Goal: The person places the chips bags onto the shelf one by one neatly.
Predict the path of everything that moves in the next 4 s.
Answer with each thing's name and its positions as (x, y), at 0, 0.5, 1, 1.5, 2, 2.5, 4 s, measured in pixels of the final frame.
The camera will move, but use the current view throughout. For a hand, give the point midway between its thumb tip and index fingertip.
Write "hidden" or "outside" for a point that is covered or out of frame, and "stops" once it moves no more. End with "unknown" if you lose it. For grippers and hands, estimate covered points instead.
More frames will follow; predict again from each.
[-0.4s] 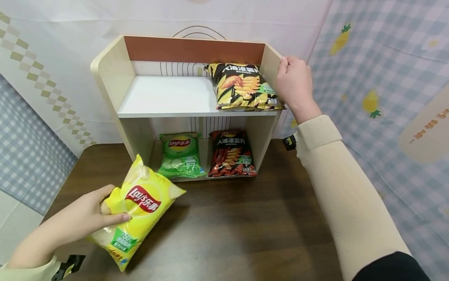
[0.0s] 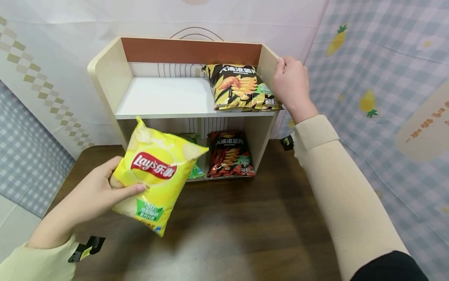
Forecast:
yellow Lay's chips bag: (152, 177) (153, 124) (157, 80) (160, 82) (159, 83) (162, 85) hidden
left hand: (142, 179) (143, 131) (150, 86) (153, 86) (151, 87) (146, 87) unknown

